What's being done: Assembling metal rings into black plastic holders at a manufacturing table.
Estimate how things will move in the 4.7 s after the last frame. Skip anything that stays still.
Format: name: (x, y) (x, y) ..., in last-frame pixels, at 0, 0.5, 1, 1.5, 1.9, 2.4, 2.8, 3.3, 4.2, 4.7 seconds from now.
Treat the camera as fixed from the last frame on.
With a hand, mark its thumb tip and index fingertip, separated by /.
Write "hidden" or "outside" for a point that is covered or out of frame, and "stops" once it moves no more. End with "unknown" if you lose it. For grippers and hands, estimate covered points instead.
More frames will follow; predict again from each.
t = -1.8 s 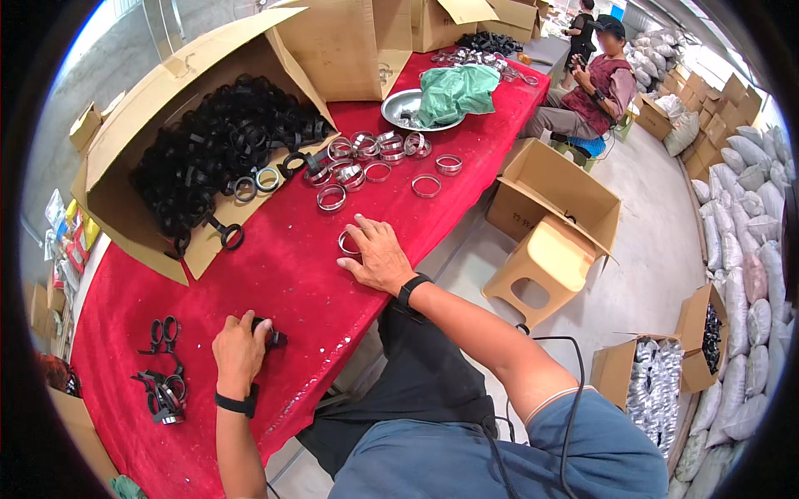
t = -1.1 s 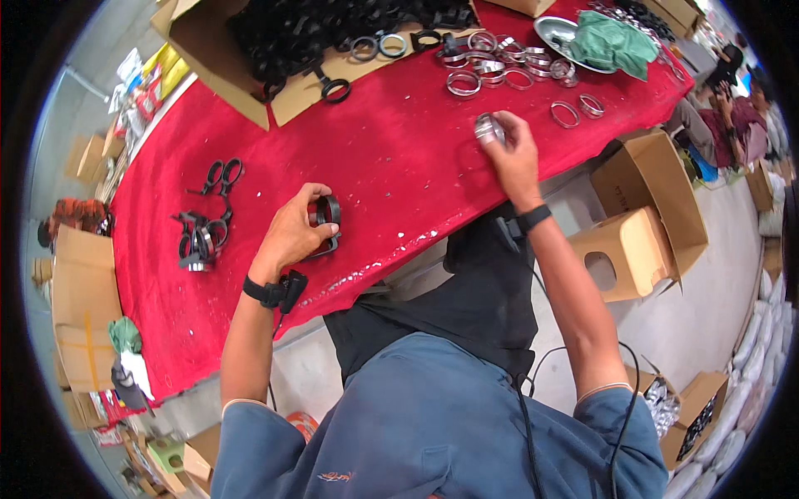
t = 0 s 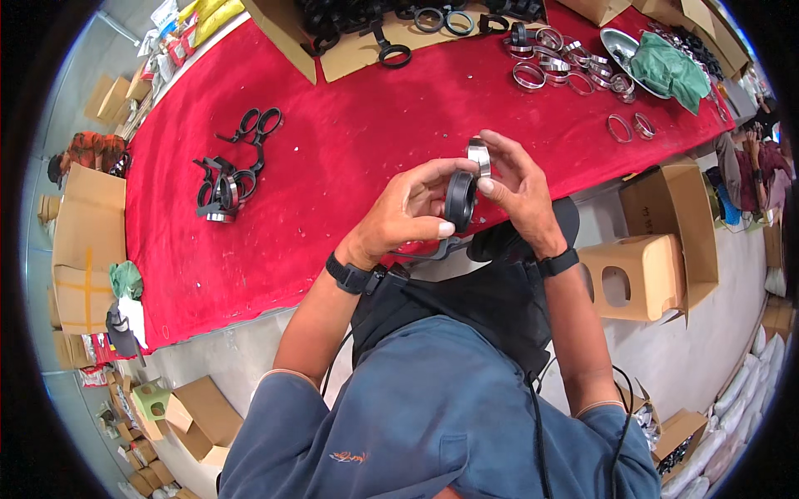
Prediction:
black plastic ring holder: (459, 202) (427, 160) (388, 183) (416, 205) (434, 199) (430, 207) (424, 205) (433, 217) (461, 230) (482, 240)
silver metal ring: (478, 158) (454, 138) (454, 151) (491, 179) (532, 166) (525, 191) (526, 191) (530, 211) (524, 227) (508, 238)
silver metal ring: (482, 161) (506, 153) (536, 129) stops
left hand: (453, 229)/(474, 163) (406, 175)/(435, 129) (333, 205)/(415, 137) (352, 222)/(446, 162) (412, 208)/(447, 164) (423, 228)/(435, 170) (411, 222)/(431, 168) (424, 232)/(435, 173) (462, 281)/(451, 174) (476, 292)/(470, 190)
right hand: (479, 183)/(486, 131) (516, 156)/(518, 134) (509, 160)/(503, 124) (548, 187)/(487, 120) (581, 164)/(529, 134) (567, 172)/(528, 150) (566, 178)/(518, 154) (572, 221)/(535, 159) (519, 284)/(540, 187) (503, 284)/(517, 218)

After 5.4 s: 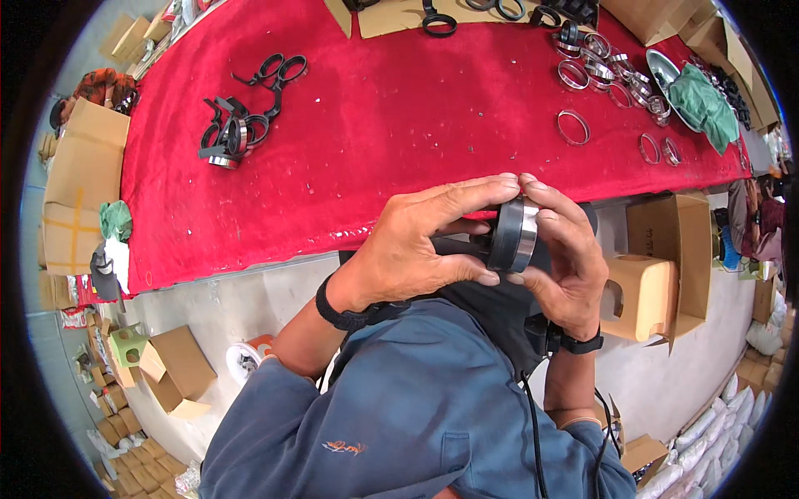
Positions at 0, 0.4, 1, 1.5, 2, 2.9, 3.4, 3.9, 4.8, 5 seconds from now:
black plastic ring holder: (507, 235) (506, 232) (492, 200) (517, 227) (522, 216) (463, 185) (209, 135) stops
silver metal ring: (526, 235) (521, 233) (490, 189) (523, 213) (529, 205) (475, 181) (206, 136) stops
silver metal ring: (572, 127) (572, 127) (572, 127) (572, 127) (572, 127) (572, 127) (572, 127) (573, 129) (553, 150) (561, 148)
black plastic ring holder: (438, 24) (438, 24) (438, 24) (438, 24) (438, 24) (438, 24) (438, 24) (431, 18) (450, 137) (426, 144)
left hand: (484, 279)/(510, 182) (489, 277)/(515, 184) (495, 220)/(491, 167) (516, 192)/(492, 204) (513, 177)/(487, 204) (449, 199)/(446, 173) (304, 79)/(293, 55) (444, 32)/(423, 14) (433, 129)/(442, 104) (414, 139)/(424, 109)
right hand: (506, 282)/(534, 215) (500, 277)/(527, 210) (521, 205)/(537, 167) (557, 165)/(531, 198) (577, 154)/(530, 189) (529, 133)/(500, 157) (562, 135)/(594, 113) (547, 138)/(580, 114) (555, 129)/(558, 142) (559, 126)/(573, 135)

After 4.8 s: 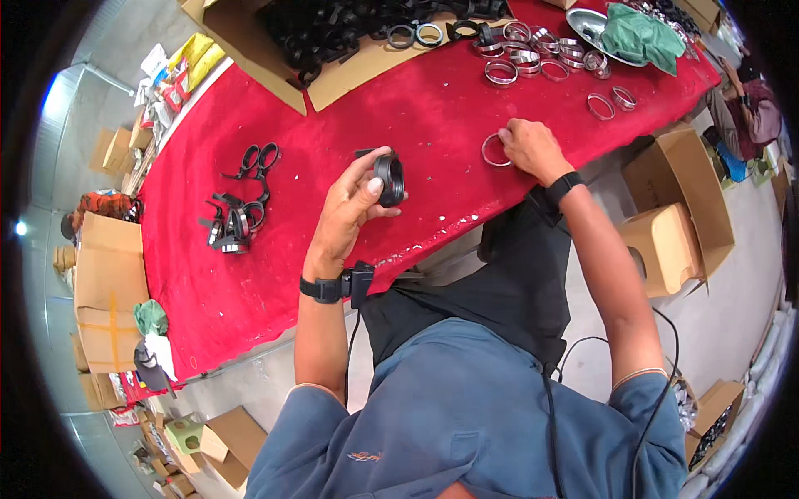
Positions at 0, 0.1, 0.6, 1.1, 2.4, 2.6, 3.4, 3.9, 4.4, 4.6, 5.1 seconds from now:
silver metal ring: (498, 150) (504, 145) (466, 163) (470, 206) (456, 204) (466, 207) (436, 214) (428, 217) (428, 227) (432, 214) (441, 251)
black plastic ring holder: (388, 180) (370, 193) (371, 202) (379, 214) (420, 209) (424, 216) (442, 227) (437, 230) (434, 237) (438, 223) (458, 243)
left hand: (374, 178)/(383, 152) (361, 192)/(370, 162) (354, 204)/(375, 166) (367, 231)/(380, 168) (446, 237)/(406, 193) (451, 248)/(408, 171) (443, 262)/(437, 196) (437, 258)/(435, 200) (435, 267)/(438, 200) (453, 263)/(436, 206) (472, 271)/(459, 235)
right hand: (498, 129)/(508, 140) (501, 125)/(520, 127) (501, 167)/(475, 126) (561, 201)/(497, 143) (532, 187)/(471, 167) (542, 183)/(477, 169) (463, 230)/(459, 184) (456, 250)/(453, 190) (451, 261)/(450, 201) (442, 238)/(460, 190) (475, 185)/(480, 218)

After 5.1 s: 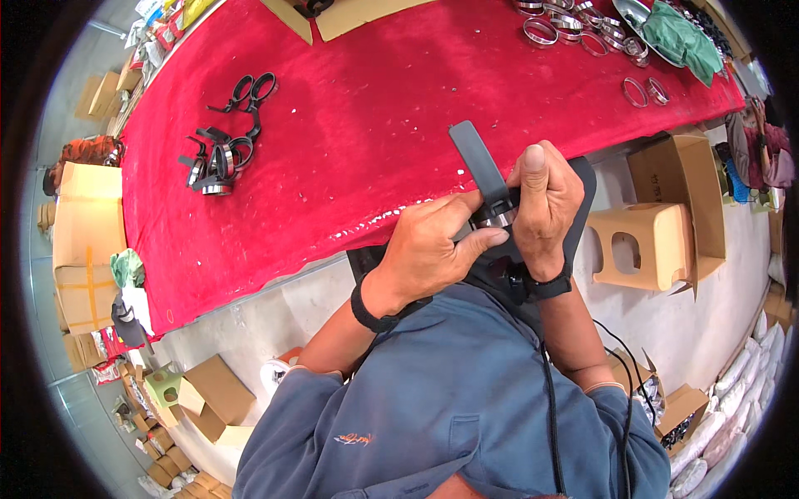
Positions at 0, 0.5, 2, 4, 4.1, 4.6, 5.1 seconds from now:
silver metal ring: (497, 218) (512, 212) hidden (235, 123) stops
black plastic ring holder: (494, 206) (508, 201) hidden (240, 125) stops
black plastic ring holder: hidden hidden outside (366, 77) (393, 95) (419, 151) (452, 145)
silver metal ring: (634, 92) (634, 92) (634, 92) (600, 88) (595, 101) (503, 143) (470, 149)
stacked silver metal rings: (539, 31) (539, 31) (544, 35) (546, 78) stops
left hand: (500, 239)/(489, 196) (512, 231)/(500, 204) outside (375, 104)/(365, 62) (394, 106)/(386, 62) (388, 165)/(412, 109) (450, 170)/(440, 106)
right hand: (529, 144)/(518, 181) (550, 139)/(524, 188) (532, 65)/(540, 53) (604, 102)/(583, 63) (633, 115)/(577, 56) (560, 130)/(509, 82) (475, 196)/(479, 106)

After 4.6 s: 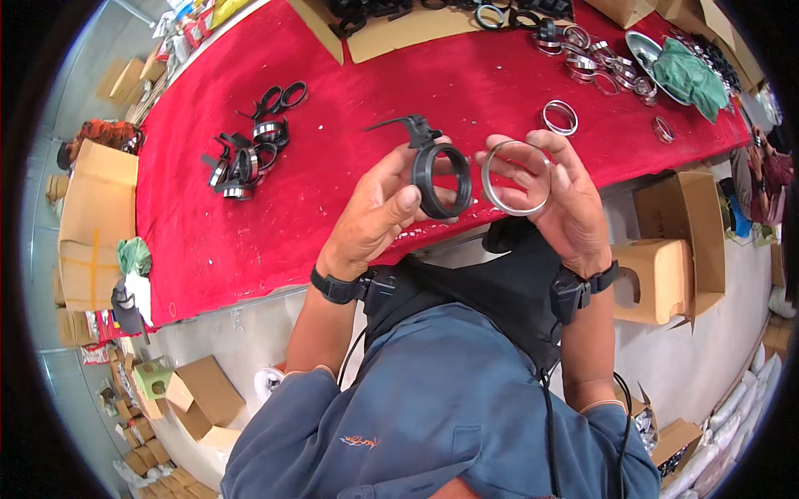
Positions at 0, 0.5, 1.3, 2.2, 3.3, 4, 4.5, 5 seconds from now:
black plastic ring holder: (439, 178) (470, 175) (466, 171) (461, 178) (279, 113) stops
silver metal ring: (517, 177) (489, 181) (473, 175) (464, 172) (282, 111) stops
black plastic ring holder: (489, 16) (489, 16) (489, 16) (489, 16) (485, 19) (423, 150) (410, 156) (457, 162)
silver metal ring: (605, 84) (605, 84) (605, 84) (605, 84) (605, 84) (597, 85) (602, 132) (591, 134)
left hand: (415, 188)/(437, 140) (469, 198)/(462, 139) (481, 202)/(471, 151) (468, 165)/(438, 181) (485, 34)/(479, 5) (416, 175)/(422, 113) (414, 178)/(387, 126) (456, 189)/(454, 156)
right hand: (567, 168)/(526, 122) (488, 223)/(498, 143) (486, 202)/(493, 144) (498, 127)/(481, 161) (544, 143)/(570, 112) (591, 89)/(600, 80) (611, 115)/(610, 122) (583, 144)/(585, 118)

